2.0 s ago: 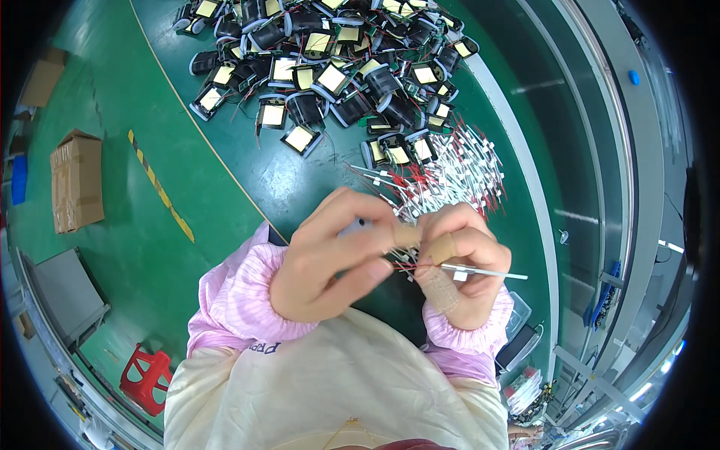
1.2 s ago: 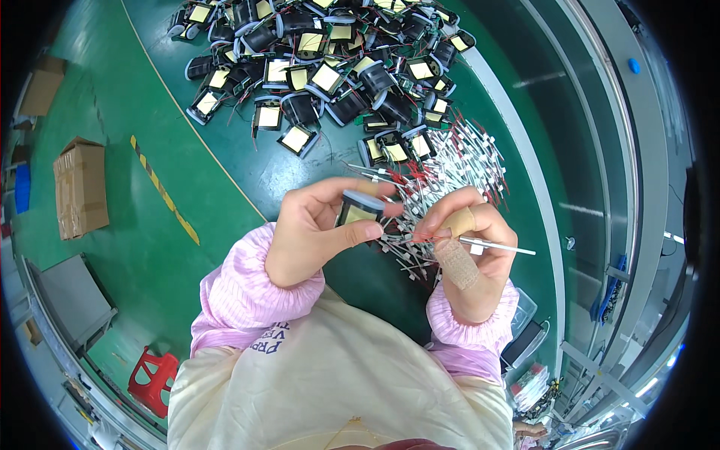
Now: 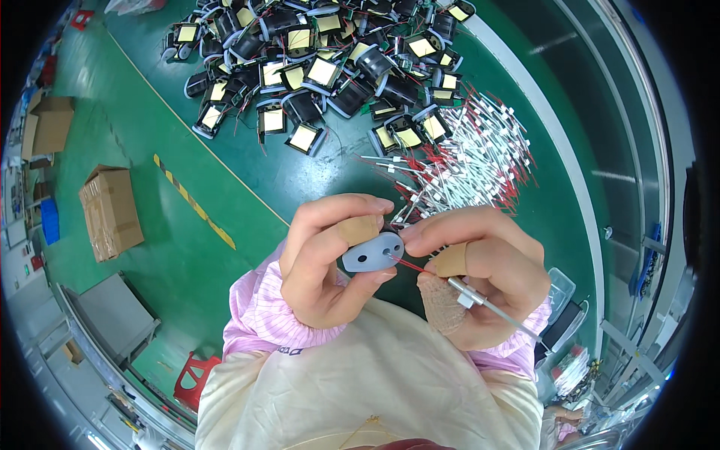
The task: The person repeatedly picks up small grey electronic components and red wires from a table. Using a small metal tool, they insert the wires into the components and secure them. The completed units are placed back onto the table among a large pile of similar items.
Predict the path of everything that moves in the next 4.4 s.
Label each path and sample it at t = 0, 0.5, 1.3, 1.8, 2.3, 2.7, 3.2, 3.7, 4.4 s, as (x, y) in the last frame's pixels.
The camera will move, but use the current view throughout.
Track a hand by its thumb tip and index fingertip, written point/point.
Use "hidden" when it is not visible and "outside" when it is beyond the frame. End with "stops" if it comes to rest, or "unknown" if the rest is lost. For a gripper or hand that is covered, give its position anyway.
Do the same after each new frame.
black component with grey cap and yellow pad: (372, 252) (377, 259) (389, 262) (389, 262) (386, 255) (384, 254) (374, 247) (358, 252) (370, 232)
white stem with metal sleeve and red wires: (470, 294) (477, 276) (474, 283) (467, 286) (459, 280) (454, 288) (433, 255) (389, 236) (407, 232)
left hand: (395, 262)/(373, 221) (391, 271)/(368, 231) (391, 274)/(357, 236) (392, 271)/(355, 238) (389, 263)/(353, 234) (390, 258)/(356, 233) (383, 243)/(362, 226) (394, 265)/(387, 218) (378, 263)/(384, 205)
right hand: (413, 272)/(429, 269) (416, 264)/(428, 260) (405, 270)/(417, 267) (400, 269)/(412, 267) (394, 264)/(407, 261) (392, 269)/(407, 265) (385, 256)/(399, 241) (401, 252)/(402, 234) (408, 250)/(413, 236)

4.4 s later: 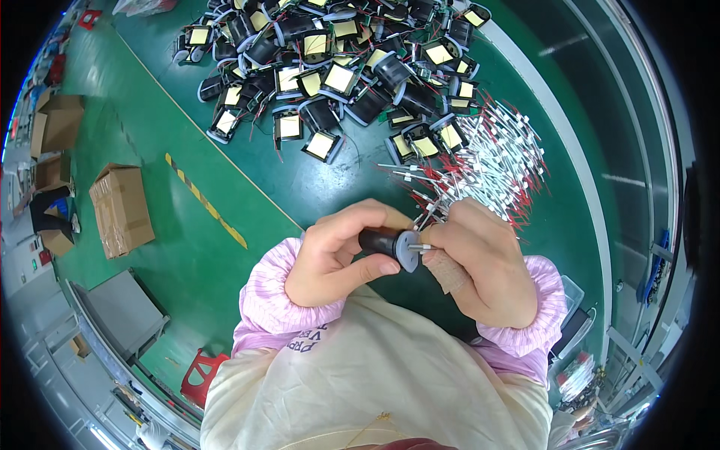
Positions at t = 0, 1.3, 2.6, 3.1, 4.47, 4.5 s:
black component with grey cap and yellow pad: (390, 246) (605, 145) (628, 171) stops
black component with grey cap and yellow pad: (322, 145) (330, 154) (384, 253) (383, 233) (372, 251) (373, 252)
white stem with metal sleeve and red wires: (425, 246) (609, 137) (624, 151) stops
white stem with metal sleeve and red wires: hidden hidden (448, 252) (436, 252) (469, 257) (469, 258)
left hand: (395, 273)/(403, 216) (328, 180)/(345, 146) (410, 268)/(415, 257) (412, 257)/(416, 248) (402, 268)/(413, 259) (401, 268)/(413, 260)
right hand: (424, 261)/(429, 248) (613, 158)/(606, 150) (449, 264)/(452, 248) (432, 260)/(437, 248) (421, 268)/(424, 256) (422, 269)/(424, 258)

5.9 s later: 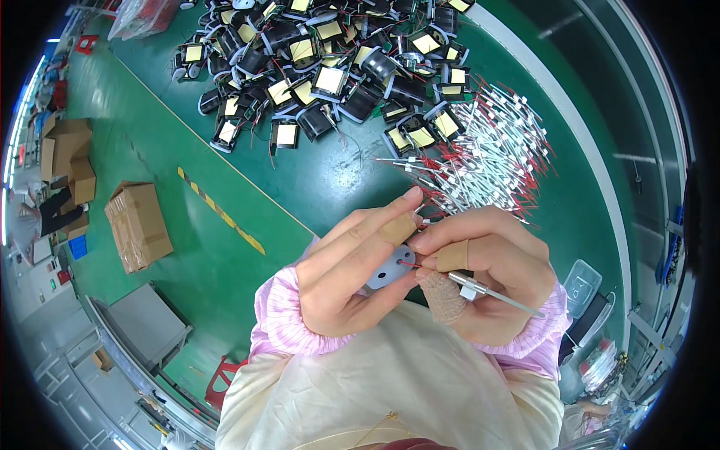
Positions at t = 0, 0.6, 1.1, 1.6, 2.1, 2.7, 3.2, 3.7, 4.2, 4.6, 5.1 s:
white stem with metal sleeve and red wires: (472, 286) (465, 285) (469, 279) (466, 285) (465, 280) (462, 281) (460, 276) (459, 270) (460, 270) (459, 265) (458, 274)
right hand: (419, 276)/(430, 262) (420, 274)/(428, 261) (422, 272)/(427, 259) (416, 273)/(427, 261) (420, 272)/(428, 259) (414, 271)/(425, 261) stops

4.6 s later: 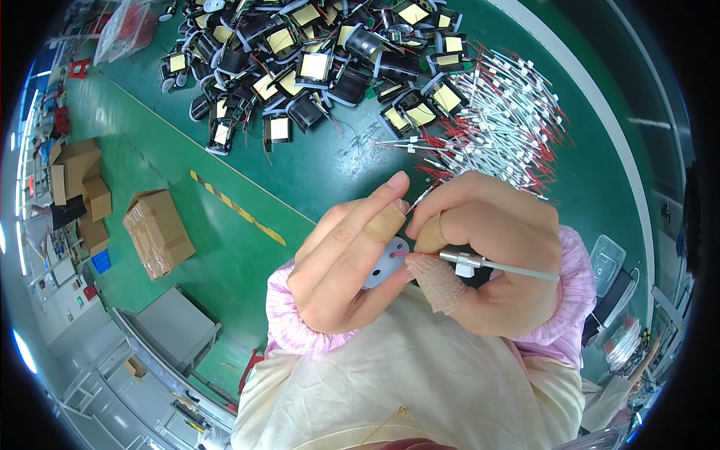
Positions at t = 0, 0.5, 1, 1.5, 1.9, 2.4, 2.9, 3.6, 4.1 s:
black component with grey cap and yellow pad: (386, 262) (386, 265) (386, 267) (390, 264) (393, 266) (383, 247) (387, 223) (377, 242) (379, 249)
white stem with metal sleeve and red wires: (467, 259) (465, 268) (463, 274) (464, 267) (458, 277) (415, 246) (426, 214) (424, 231) (423, 237)
left hand: (409, 250)/(395, 199) (407, 253)/(392, 203) (406, 261)/(393, 207) (414, 258)/(397, 206) (408, 259)/(404, 210) (414, 243)/(394, 189) (412, 238)/(399, 194) (383, 244)/(396, 213) (397, 265)/(393, 223)
right hand: (417, 258)/(429, 250) (416, 261)/(429, 256) (412, 263)/(428, 259) (423, 260)/(431, 251) (415, 268)/(431, 254) (426, 267)/(428, 246) (428, 229)/(435, 214) (426, 245)/(428, 231) (424, 253)/(438, 250)

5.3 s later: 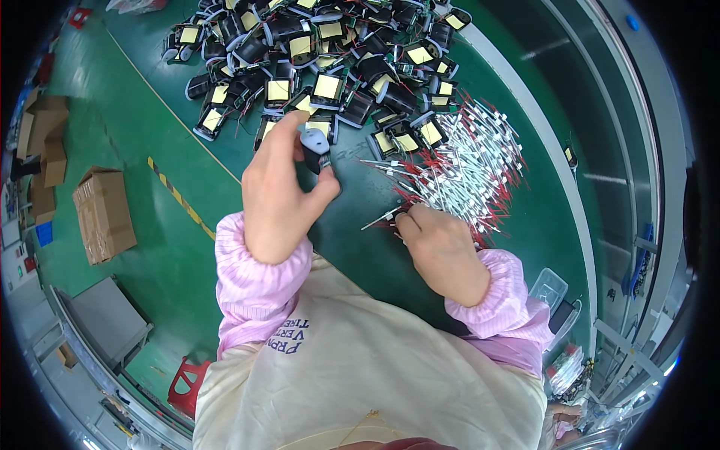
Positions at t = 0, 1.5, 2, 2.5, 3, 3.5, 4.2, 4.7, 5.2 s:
black component with grey cap and yellow pad: (315, 148) (369, 222) (364, 222) (344, 216) (358, 229) (377, 237) (381, 248) (383, 250) (386, 251)
white stem with metal sleeve and red wires: (388, 215) (411, 256) (394, 260) (435, 235) (451, 239) (480, 223) (461, 247) (462, 257) (457, 261)
left hand: (320, 168)/(301, 113) (386, 270)/(383, 268) (377, 262)/(381, 260) (374, 258)/(388, 253) (387, 261)/(404, 246) (390, 240)/(356, 167) (379, 246)/(327, 184) (391, 243)/(330, 172) (397, 242)/(341, 195)
right hand: (412, 237)/(408, 226) (416, 266)/(428, 250) (408, 273)/(416, 265) (416, 255)/(429, 209) (403, 262)/(408, 246) (416, 235)/(425, 214) (400, 255)/(414, 237) stops

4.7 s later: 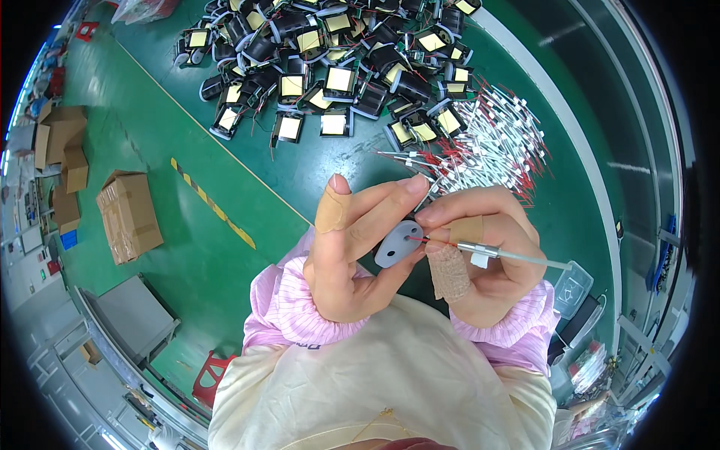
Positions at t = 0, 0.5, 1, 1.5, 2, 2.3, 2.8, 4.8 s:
black component with grey cap and yellow pad: (398, 243) (402, 246) (404, 247) (401, 248) (395, 237) (393, 227) (384, 231) (588, 107)
black component with grey cap and yellow pad: (289, 127) (289, 127) (289, 127) (289, 127) (289, 127) (289, 127) (289, 127) (307, 155)
white stem with metal sleeve and red wires: (480, 250) (476, 254) (476, 251) (458, 254) (443, 253) (435, 230) (413, 228) hidden
left hand: (409, 236)/(336, 164) (416, 234)/(349, 187) (413, 236)/(356, 174) (414, 235)/(355, 170) (406, 234)/(397, 183) (395, 244)/(398, 192) (399, 239)/(394, 197) (312, 150)/(300, 128)
right hand: (417, 255)/(431, 234) (421, 249)/(432, 234) (425, 249)/(433, 231) (419, 244)/(427, 229) (412, 266)/(422, 230) (415, 241)/(429, 220) (420, 240)/(421, 217) (419, 226)/(420, 217)

